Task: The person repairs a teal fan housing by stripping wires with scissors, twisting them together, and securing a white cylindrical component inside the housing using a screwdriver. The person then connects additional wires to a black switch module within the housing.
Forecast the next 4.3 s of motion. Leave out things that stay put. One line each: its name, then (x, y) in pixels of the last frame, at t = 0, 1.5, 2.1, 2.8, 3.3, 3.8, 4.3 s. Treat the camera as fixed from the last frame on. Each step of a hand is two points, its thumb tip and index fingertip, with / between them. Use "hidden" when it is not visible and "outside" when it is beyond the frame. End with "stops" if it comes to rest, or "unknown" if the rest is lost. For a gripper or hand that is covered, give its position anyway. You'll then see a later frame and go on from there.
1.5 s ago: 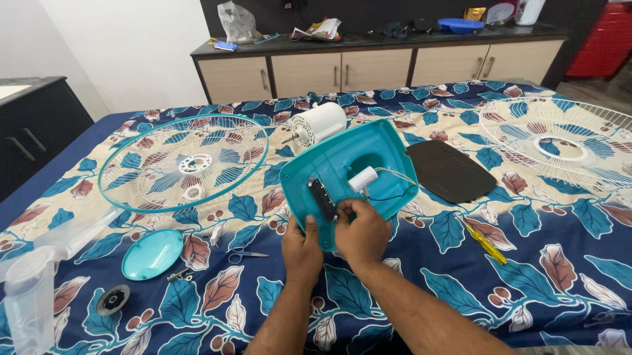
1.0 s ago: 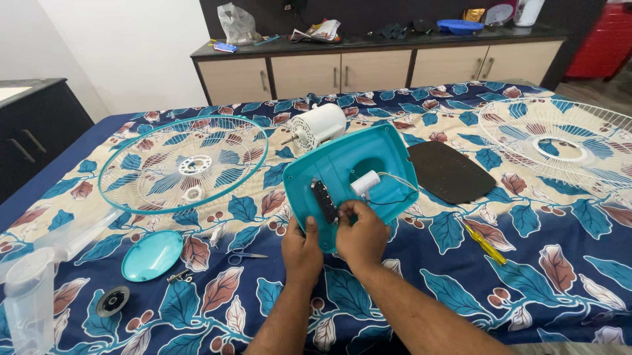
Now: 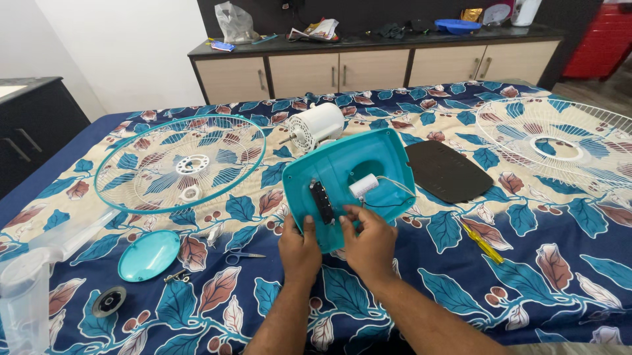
teal fan housing: (348, 185) (356, 194) stops

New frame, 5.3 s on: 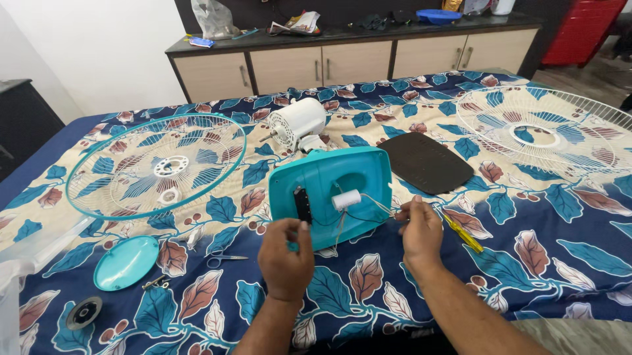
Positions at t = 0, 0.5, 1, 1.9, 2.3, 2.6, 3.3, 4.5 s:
bundle of thin wires: (341, 228) (342, 222) (335, 220) (340, 218) (335, 213) (339, 218) stops
left hand: (305, 223)/(295, 220) (340, 232)/(331, 227) (332, 224)/(327, 226) (345, 231)/(340, 232) (347, 237)/(343, 239) (342, 236)/(339, 239) (341, 223)/(342, 228) (341, 227)/(342, 236)
right hand: (418, 198)/(402, 209) (396, 200)/(391, 212) (366, 220)/(387, 196) (342, 221)/(344, 209) (340, 214)/(345, 204) (356, 222)/(351, 208) (350, 222)/(344, 224) (343, 192)/(338, 197)

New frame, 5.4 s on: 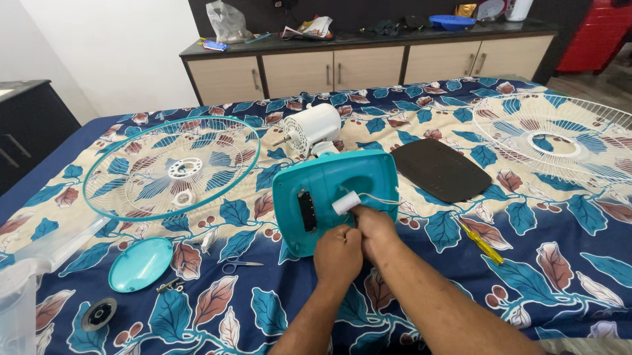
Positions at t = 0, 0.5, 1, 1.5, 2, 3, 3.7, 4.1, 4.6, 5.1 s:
bundle of thin wires: (354, 223) (348, 232) (347, 248) stops
left hand: (353, 231)/(351, 242) (347, 250)/(346, 249) (340, 267)/(335, 251) (341, 262)/(338, 258) (343, 265)/(337, 251) (342, 261)/(336, 258) (336, 254)/(330, 256) (336, 254)/(333, 254) (336, 253)/(328, 255) (332, 253)/(329, 258)
right hand: (351, 202)/(346, 203) (352, 214)/(359, 225) (349, 245)/(345, 244) (345, 247)/(344, 249) (346, 244)/(344, 250) (344, 248)/(343, 255) stops

